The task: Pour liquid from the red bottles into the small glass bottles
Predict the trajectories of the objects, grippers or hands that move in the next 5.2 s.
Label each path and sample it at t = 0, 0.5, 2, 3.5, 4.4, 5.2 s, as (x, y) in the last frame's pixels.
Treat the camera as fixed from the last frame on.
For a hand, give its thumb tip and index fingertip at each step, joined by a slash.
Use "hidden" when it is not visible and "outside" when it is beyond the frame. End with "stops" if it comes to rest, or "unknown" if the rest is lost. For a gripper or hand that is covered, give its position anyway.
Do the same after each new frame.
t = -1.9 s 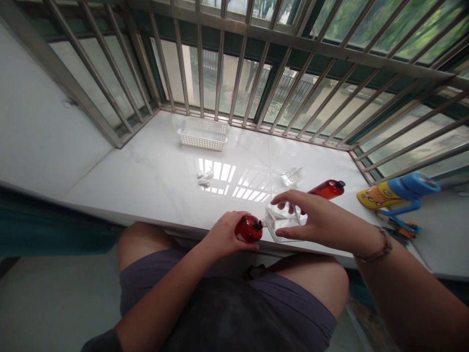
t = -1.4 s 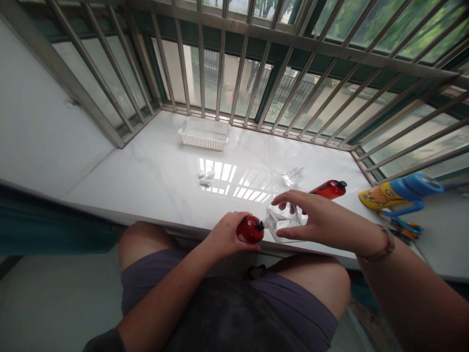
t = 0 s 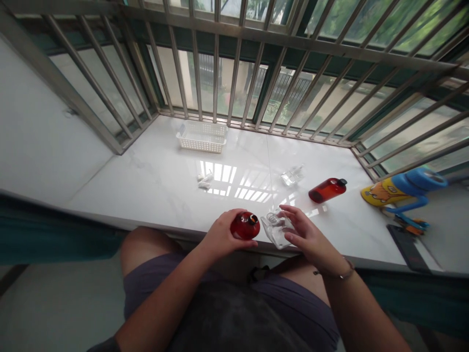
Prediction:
red bottle with white label: (244, 226) (214, 210) (216, 197) (236, 223) (244, 229) (247, 232)
small square glass bottle: (278, 228) (277, 205) (275, 192) stops
black bottle cap: hidden hidden (297, 206) (248, 219) (262, 225) (263, 230)
left hand: (256, 247)/(248, 214) (225, 220)/(215, 198) (247, 233)/(254, 231) (240, 234)/(240, 211) (244, 242)/(247, 216) (248, 245)/(251, 218)
right hand: (283, 232)/(280, 209) (273, 209)/(282, 196) (289, 204)/(290, 200) (246, 229)/(250, 223) (261, 232)/(251, 204) (268, 239)/(255, 212)

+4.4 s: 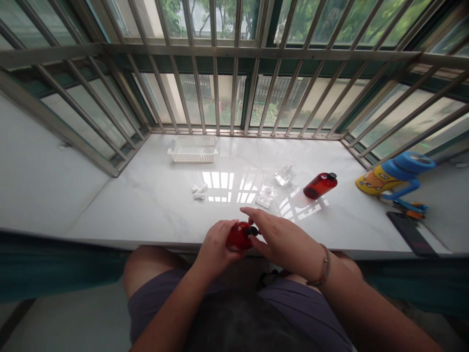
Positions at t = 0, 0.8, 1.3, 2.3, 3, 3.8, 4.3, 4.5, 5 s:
red bottle with white label: (238, 237) (241, 239) (243, 241) (243, 238) (238, 232) (241, 234) (288, 216) (315, 210) (330, 209)
black bottle cap: (253, 231) (255, 236) (257, 238) (258, 234) (251, 227) (253, 226) (302, 210) (333, 205) (350, 202)
crumpled white tissue: (199, 197) (199, 197) (199, 197) (199, 197) (199, 197) (199, 197) (199, 197) (199, 197) (207, 192)
left hand: (241, 249)/(240, 223) (245, 252)/(244, 225) (245, 253)/(246, 227) (241, 248)/(241, 224) (235, 239)/(235, 219) (244, 242)/(239, 220) (251, 235)/(246, 215) (221, 220)/(221, 214) (203, 189)/(199, 184)
right hand: (253, 238)/(240, 211) (261, 244)/(245, 218) (262, 245)/(247, 222) (257, 238)/(257, 218) (249, 227)/(253, 212) (251, 228)/(257, 207) (297, 210)/(306, 192) (322, 204)/(340, 186) (351, 199)/(363, 189)

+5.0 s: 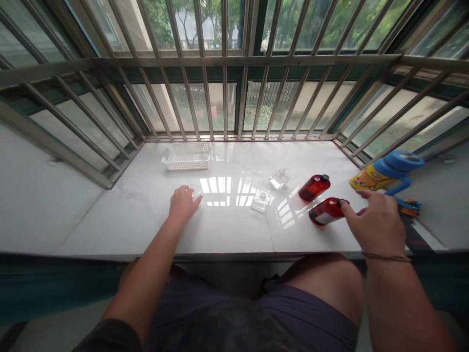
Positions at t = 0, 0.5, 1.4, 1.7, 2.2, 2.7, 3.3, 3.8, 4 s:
small square glass bottle: (262, 200) (262, 200) (262, 200) (262, 200) (262, 200) (258, 208) (253, 216) (245, 247) (245, 250)
crumpled white tissue: (203, 199) (210, 195) (212, 209) stops
left hand: (199, 197)/(194, 192) (213, 196)/(211, 192) (238, 231)/(236, 216) (209, 239)/(209, 228) (204, 247)/(205, 237) (225, 240)/(226, 229) (258, 229)/(254, 203) (247, 253)/(244, 229) (246, 256)/(243, 232)
right hand: (345, 201)/(356, 191) (308, 215)/(308, 208) (278, 201)/(284, 184) (277, 198)/(276, 181) (264, 199)/(267, 183) (259, 207)/(257, 192) (259, 218)/(261, 202) (257, 251)/(263, 229) (253, 253)/(262, 228)

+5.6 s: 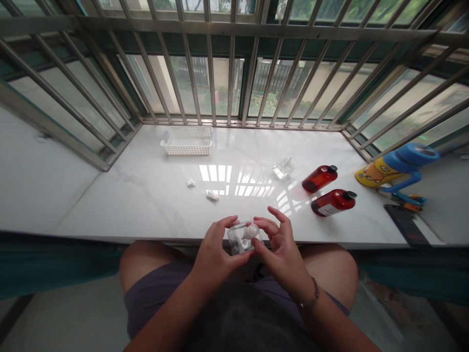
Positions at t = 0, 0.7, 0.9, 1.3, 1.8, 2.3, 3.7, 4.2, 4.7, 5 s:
small square glass bottle: (243, 238) (248, 241) (245, 238) (250, 229) (288, 206) (295, 198) stops
crumpled white tissue: (213, 196) (213, 196) (213, 196) (213, 196) (213, 196) (212, 194) (258, 185) (257, 182) (251, 195) (245, 208)
left hand: (247, 251)/(236, 219) (249, 256)/(240, 221) (247, 248)/(241, 221) (250, 234)/(249, 218) (245, 220)/(245, 203) (214, 198)/(216, 198) (191, 218)/(190, 225) stops
right hand: (254, 239)/(268, 212) (252, 241)/(266, 211) (247, 241)/(264, 218) (249, 231)/(266, 220) (278, 205)/(293, 195) (299, 192)/(309, 182) (261, 185)/(258, 188) (262, 183)/(257, 184) (256, 196)/(251, 196) (251, 209)/(245, 209)

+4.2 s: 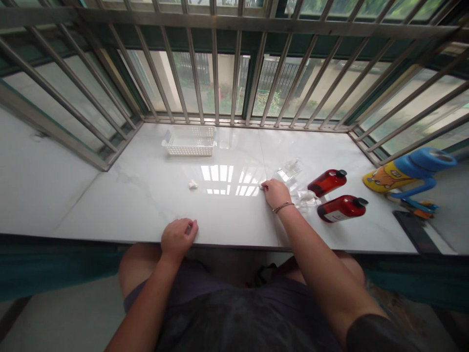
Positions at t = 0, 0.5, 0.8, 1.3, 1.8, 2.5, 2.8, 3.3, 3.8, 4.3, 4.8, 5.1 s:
crumpled white tissue: (262, 186) (256, 199) (249, 213) (233, 239) (232, 251) (278, 227) (281, 223) (280, 223) (276, 220) (264, 227) (237, 250) (251, 235)
right hand: (266, 186)/(261, 187) (260, 199)/(255, 199) (255, 214)/(248, 213) (239, 244)/(231, 240) (242, 249)/(232, 248) (281, 224)/(279, 220) (281, 220)/(281, 217) (284, 218)/(284, 218) (279, 218)/(279, 222) (267, 227)/(267, 231) (241, 249)/(240, 256) (251, 234)/(251, 237)

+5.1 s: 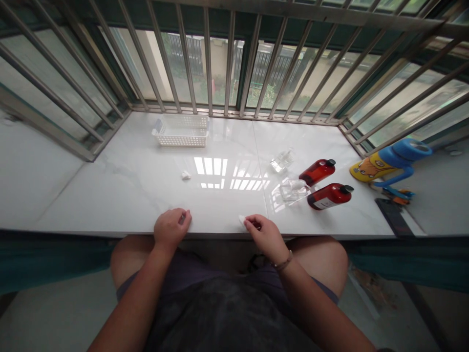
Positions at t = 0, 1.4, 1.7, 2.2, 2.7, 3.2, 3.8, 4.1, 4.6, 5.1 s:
crumpled white tissue: (243, 220) (263, 197) (265, 197) (260, 189) (238, 219) (234, 224) (221, 192) (197, 203) (200, 244) (224, 236)
left hand: (186, 211)/(184, 219) (186, 212)/(184, 219) (186, 212)/(183, 220) (186, 212)/(184, 219) (186, 212)/(183, 220) (184, 213)/(182, 223) (167, 219)/(175, 227) (157, 217)/(165, 226) (159, 216)/(167, 225) (220, 232)/(220, 222)
right hand: (243, 222)/(243, 225) (266, 198)/(266, 195) (265, 197)/(268, 195) (265, 191)/(263, 192) (243, 222)/(239, 220) (238, 226)/(236, 225) (222, 192)/(223, 194) (202, 204)/(200, 207) (202, 245)/(200, 246) (225, 237)/(224, 236)

